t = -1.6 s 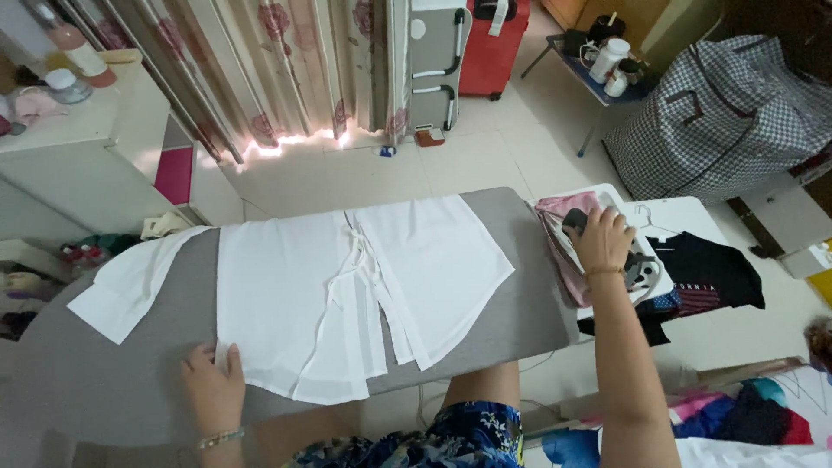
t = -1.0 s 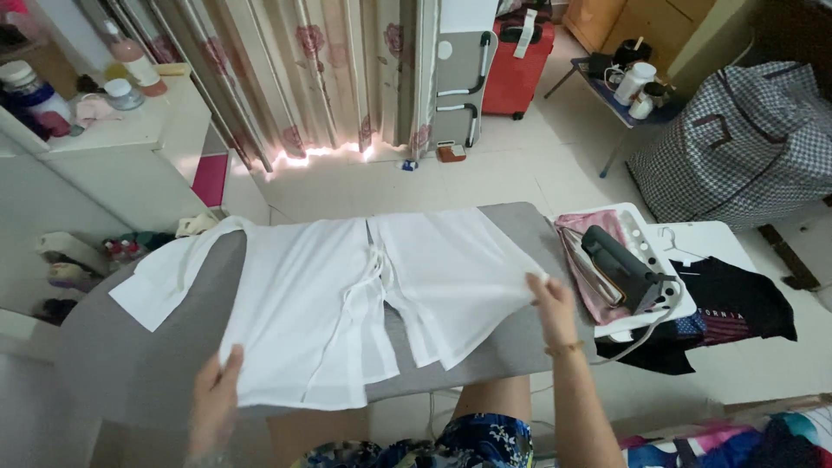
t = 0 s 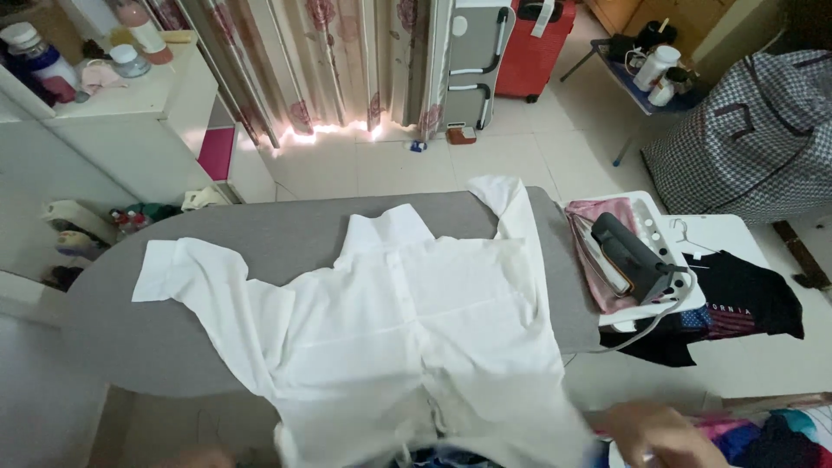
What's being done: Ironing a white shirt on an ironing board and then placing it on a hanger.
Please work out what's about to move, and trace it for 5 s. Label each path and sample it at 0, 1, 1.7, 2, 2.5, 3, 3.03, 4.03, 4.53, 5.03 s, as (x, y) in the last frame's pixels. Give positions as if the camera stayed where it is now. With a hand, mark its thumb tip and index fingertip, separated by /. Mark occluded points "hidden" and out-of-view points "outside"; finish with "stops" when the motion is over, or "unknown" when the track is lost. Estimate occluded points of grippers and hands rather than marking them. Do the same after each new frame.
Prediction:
white collared shirt: (410, 331) (407, 343) (402, 360) (406, 358) (412, 366) (413, 367) (413, 366) (390, 353) (388, 355) (375, 362)
right hand: (620, 451)/(607, 437) (466, 325)/(474, 325) (440, 322)/(433, 297) (479, 293)/(477, 290) (471, 319)/(468, 314) (436, 313)/(443, 302) (432, 317)/(440, 305) (446, 302)/(457, 271) (444, 299)/(452, 274) (397, 319)/(401, 292)

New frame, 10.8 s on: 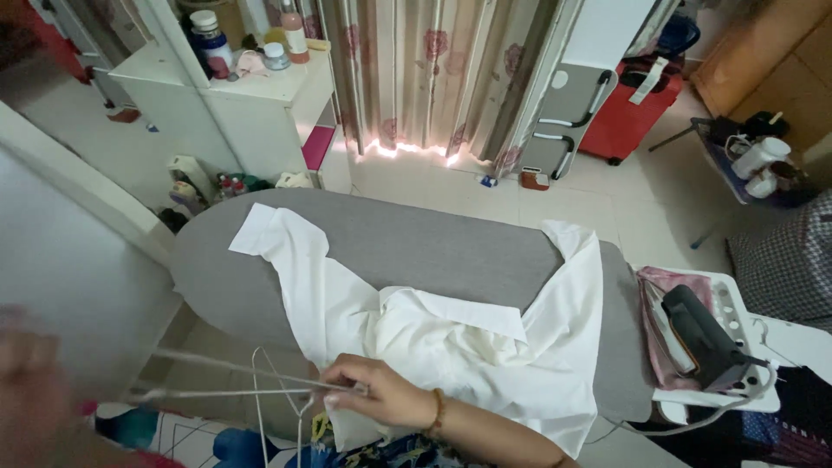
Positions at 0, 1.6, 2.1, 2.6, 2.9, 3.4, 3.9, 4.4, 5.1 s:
white wire hanger: (247, 383) (452, 205) (561, 225) (518, 244) (460, 254) (478, 306) (558, 273) (511, 284) (429, 288)
white wire hanger: (279, 416) (231, 324) hidden hidden hidden hidden hidden hidden hidden
left hand: outside (201, 353)/(209, 354) unknown
right hand: (326, 401)/(317, 392) (423, 305)/(411, 291) (485, 318)/(485, 316) (439, 339)/(441, 338) (409, 365)/(410, 360) (605, 324)/(576, 327) (675, 352)/(642, 341) (654, 298)/(621, 297) (490, 314)/(461, 302)

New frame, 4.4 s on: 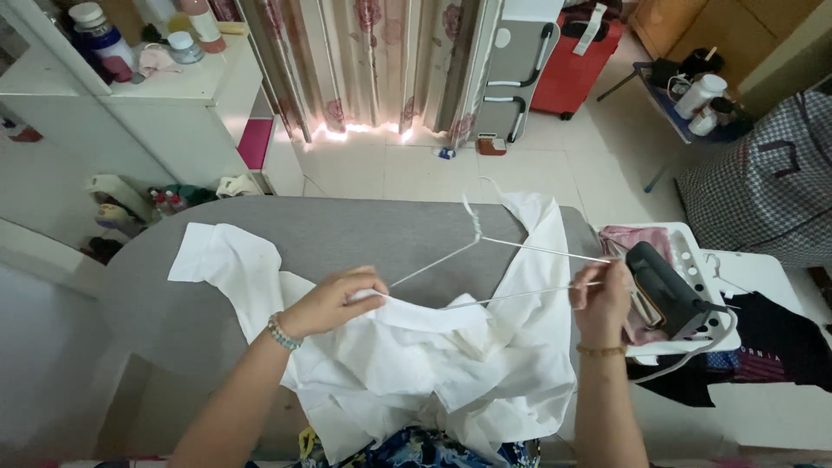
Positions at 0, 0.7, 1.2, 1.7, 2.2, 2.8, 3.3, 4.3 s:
white collared shirt: (416, 358) (417, 367) (415, 373) (427, 371) (428, 377) (439, 393) (426, 378) (275, 326)
white wire hanger: (481, 266) (395, 292) (359, 314) (365, 325) (349, 325) (341, 342) (366, 295) (75, 296)
left hand: (384, 301)/(386, 302) (378, 311)/(367, 322) (339, 342)/(331, 354) (356, 353)/(348, 358) (343, 341)/(335, 354) (340, 371)/(322, 377) (365, 324)/(344, 338) (98, 305)/(140, 295)
right hand: (621, 261)/(590, 264) (463, 306)/(432, 295) (490, 310)/(492, 314) (530, 276)/(514, 270) (538, 298)/(529, 293) (500, 305)/(495, 310) (450, 303)/(457, 284) (384, 399)/(378, 367)

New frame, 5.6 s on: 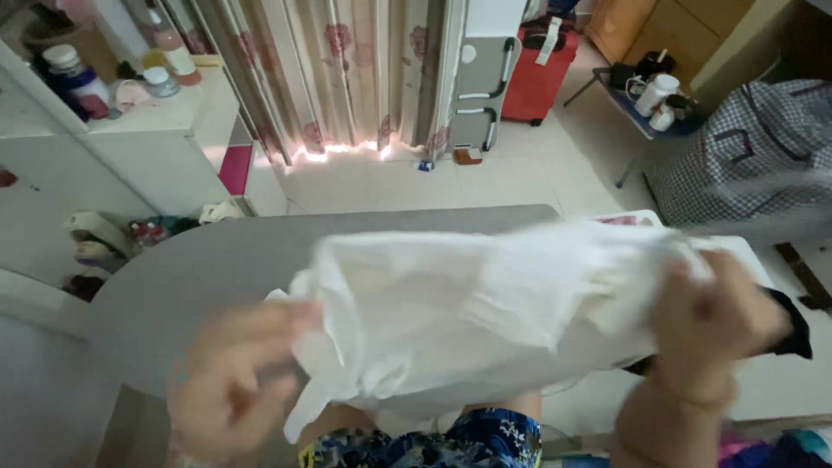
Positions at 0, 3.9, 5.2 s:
white collared shirt: (474, 319) hidden (726, 342)
white wire hanger: (695, 260) hidden (734, 280)
left hand: (298, 372)/(316, 329) (424, 318)/(428, 325) (423, 327)/(425, 330)

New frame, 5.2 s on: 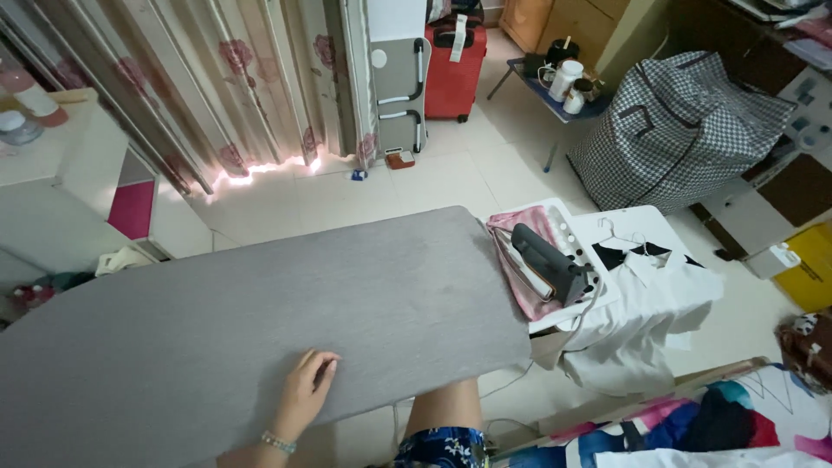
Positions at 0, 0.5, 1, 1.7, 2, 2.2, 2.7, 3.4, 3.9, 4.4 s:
white T-shirt: (689, 459) (581, 464) outside (292, 372) (292, 352) (301, 356) (311, 359) (319, 339) (30, 254) (291, 370)
left hand: (333, 362)/(339, 363) (332, 373)/(339, 368) outside/(421, 466) (176, 337)/(215, 304) (159, 347)/(161, 332) (208, 362)/(202, 353) (213, 334)/(165, 319) (153, 298)/(155, 278) unknown

